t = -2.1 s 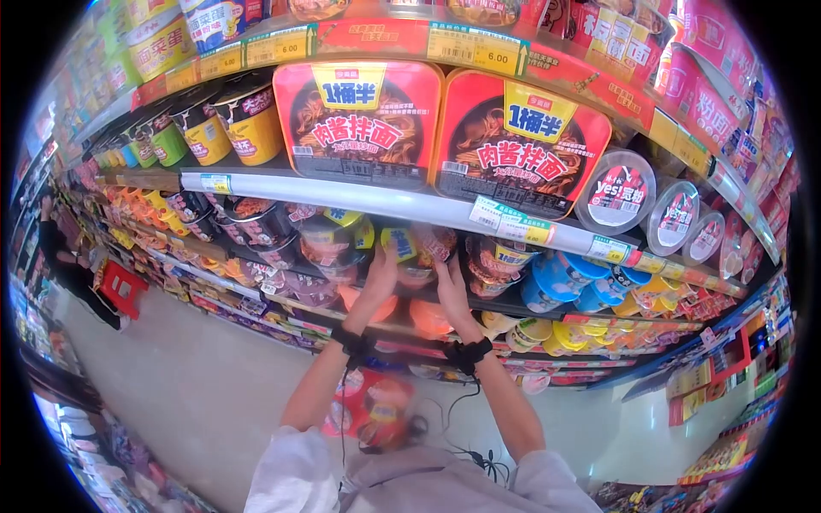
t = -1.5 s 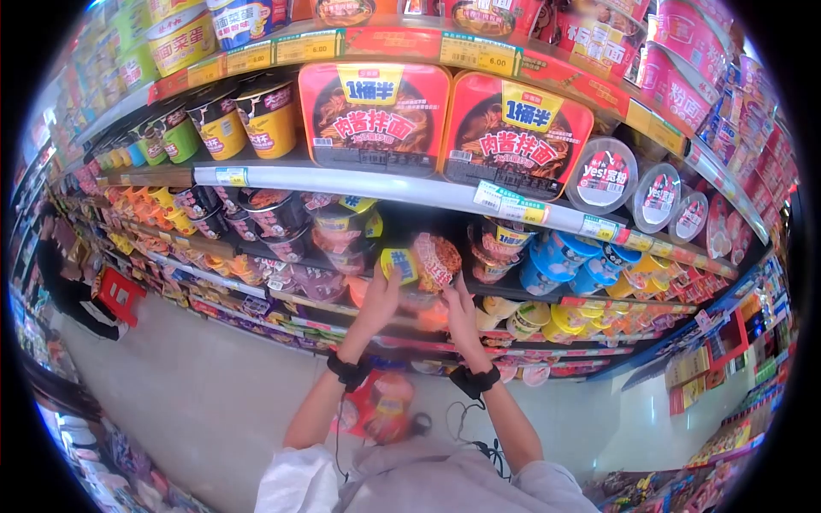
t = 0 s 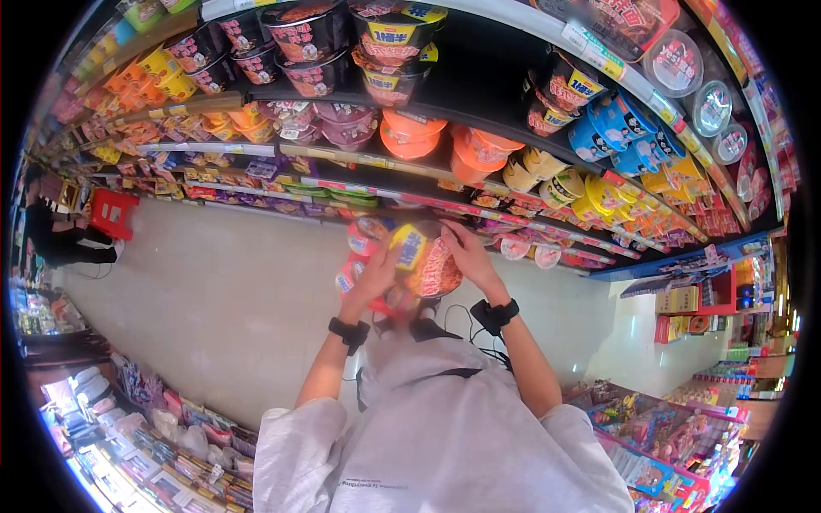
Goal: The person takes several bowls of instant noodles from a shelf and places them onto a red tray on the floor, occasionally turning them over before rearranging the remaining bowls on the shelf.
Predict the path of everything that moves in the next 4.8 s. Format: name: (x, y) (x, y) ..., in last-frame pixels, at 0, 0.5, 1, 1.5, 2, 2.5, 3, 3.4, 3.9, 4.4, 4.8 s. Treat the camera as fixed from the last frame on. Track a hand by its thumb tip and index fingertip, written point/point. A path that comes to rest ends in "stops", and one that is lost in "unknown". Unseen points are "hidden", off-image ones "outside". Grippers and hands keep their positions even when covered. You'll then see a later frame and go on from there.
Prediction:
black noodle bowl with yellow label: (422, 259) (424, 262) (415, 268) (410, 278) (404, 294) stops
left hand: (398, 246)/(394, 230) (402, 245)/(401, 232) (397, 275)/(387, 260) (391, 272)/(378, 263) (390, 288)/(383, 281) (390, 292)/(386, 286) (389, 285)/(388, 281) (388, 282)/(389, 276) (370, 288)/(371, 286) (346, 202)/(348, 197) (316, 84)/(323, 73)
right hand: (447, 234)/(444, 224) (449, 241)/(448, 231) (441, 254)/(440, 243) (432, 273)/(434, 261) (415, 292)/(422, 286) (416, 294)/(425, 292) (419, 294)/(423, 291) (419, 294)/(425, 291) (435, 297)/(441, 294) (479, 246)/(479, 246) (470, 130)/(472, 120)

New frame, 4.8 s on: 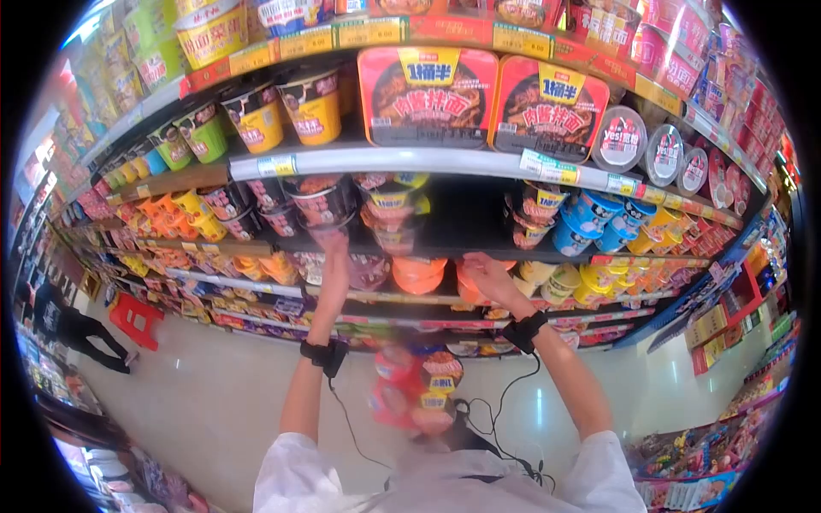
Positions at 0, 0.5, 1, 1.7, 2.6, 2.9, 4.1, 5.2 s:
black noodle bowl with yellow label: (391, 198) (388, 200) (383, 202) (399, 207) (400, 356) (402, 383) (389, 358) (389, 359)
left hand: (338, 248)/(341, 235) (354, 188)/(356, 191) (350, 182)/(356, 182) (376, 199)/(379, 194) (369, 357)/(369, 342) (379, 393)/(366, 373) (390, 370)/(372, 368) (394, 372)/(378, 372)
right hand: (464, 268)/(465, 257) (404, 225)/(426, 175) (403, 201)/(420, 165) (427, 226)/(456, 176) (397, 386)/(425, 337) (393, 410)/(415, 368) (406, 350)/(393, 333) (396, 348)/(396, 336)

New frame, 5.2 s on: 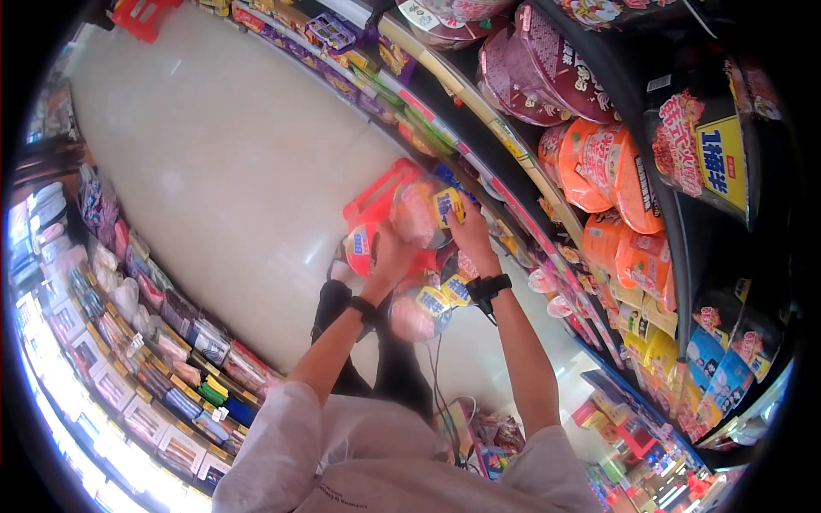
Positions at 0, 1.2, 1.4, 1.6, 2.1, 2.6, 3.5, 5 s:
black noodle bowl with yellow label: (706, 154) (737, 143) (697, 119) (687, 114) (683, 106) (707, 113) (627, 204) (378, 266)
right hand: (449, 209)/(462, 189) (763, 319)/(776, 284) (773, 224)/(786, 218) (766, 216)/(767, 197) (742, 186)/(749, 182) (766, 218)/(760, 212) (609, 411)/(679, 367) (375, 285)/(415, 269)

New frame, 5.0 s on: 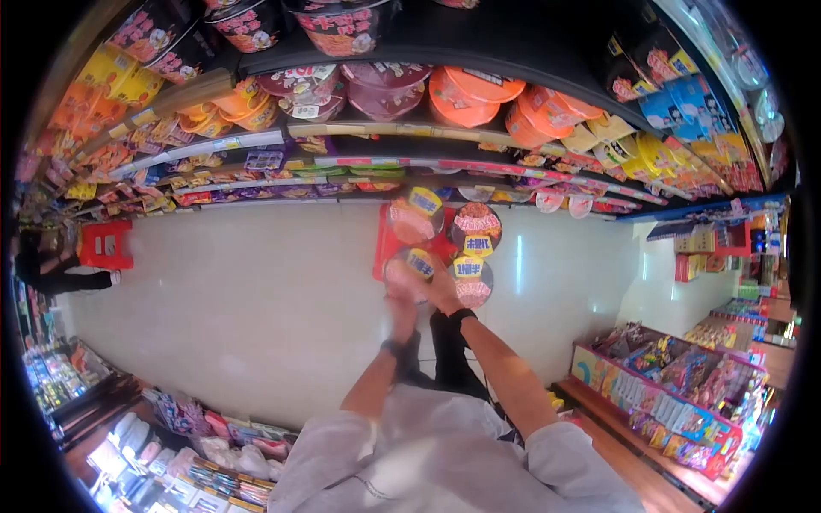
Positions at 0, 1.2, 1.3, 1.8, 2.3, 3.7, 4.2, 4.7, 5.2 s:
black noodle bowl with pink lettering: outside outside outside hidden hidden (597, 137) (537, 227) (503, 229) (484, 229)
left hand: (411, 291)/(398, 287) (360, 278)/(360, 271) (365, 267)/(367, 254) (473, 30)/(466, 4) outside (532, 205)/(515, 158) (494, 269)/(484, 231) (479, 273)/(473, 252) (467, 263)/(458, 253)
right hand: (412, 276)/(431, 250) (531, 258)/(533, 249) (561, 221)/(564, 211) (570, 19)/(572, 5) outside (619, 220)/(626, 143) (568, 232)/(555, 216) (528, 205)/(516, 203) (508, 200)/(498, 198)

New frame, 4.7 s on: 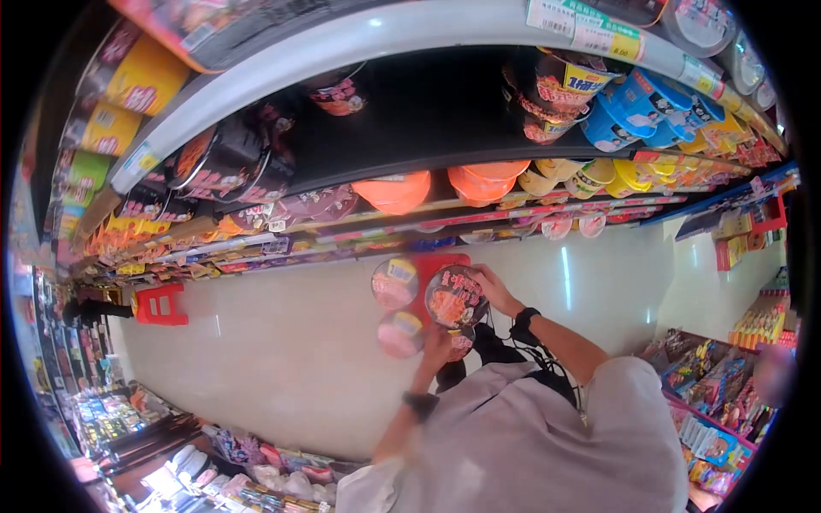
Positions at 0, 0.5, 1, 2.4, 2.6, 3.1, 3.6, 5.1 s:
black noodle bowl with pink lettering: (336, 90) (336, 90) (336, 90) (336, 90) (336, 90) (347, 103) hidden (380, 316)
left hand: (447, 333)/(441, 315) (446, 320)/(440, 311) (447, 314)/(442, 309) (377, 278)/(379, 259) (331, 203)/(332, 184) (310, 103)/(305, 97) (319, 95)/(315, 87) (356, 364)/(326, 339)
right hand: (474, 273)/(467, 270) (461, 267)/(456, 264) (457, 262)/(453, 264) (472, 216)/(470, 206) (436, 151)/(435, 136) (370, 58)/(373, 51) (351, 72)/(354, 67) (396, 349)/(402, 313)

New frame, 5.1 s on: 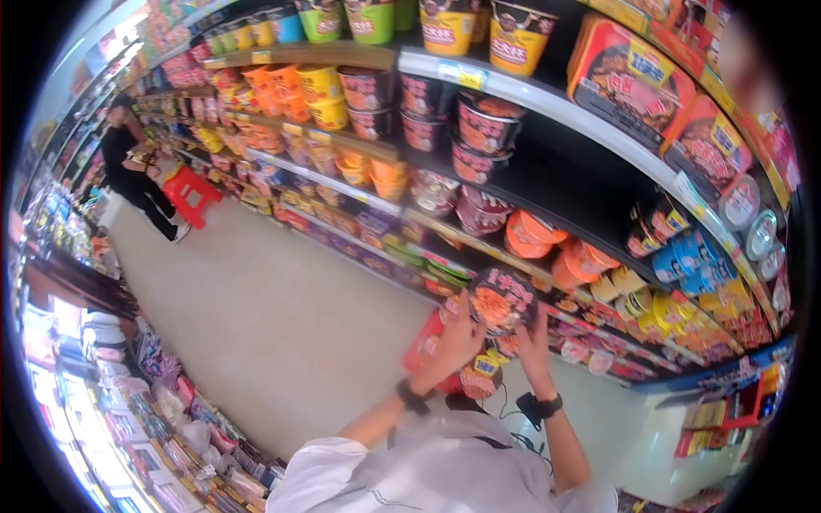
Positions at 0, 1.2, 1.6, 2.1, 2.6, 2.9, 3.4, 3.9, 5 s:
black noodle bowl with pink lettering: (502, 303) (436, 343) (440, 343) (444, 345) (460, 319) (469, 310) (473, 310) stops
left hand: (483, 320)/(466, 291) (416, 362)/(406, 336) (418, 356)/(413, 340) (421, 352)/(417, 344) (436, 326)/(429, 321) (453, 314)/(444, 306) (475, 322)/(475, 291) stops
right hand: (520, 323)/(535, 300) (456, 360)/(467, 344) (456, 354)/(466, 335) (462, 356)/(471, 339) (544, 373)/(534, 371) (552, 390)/(546, 389) (510, 335)/(523, 314) (500, 333)/(520, 313) (497, 334)/(522, 315)

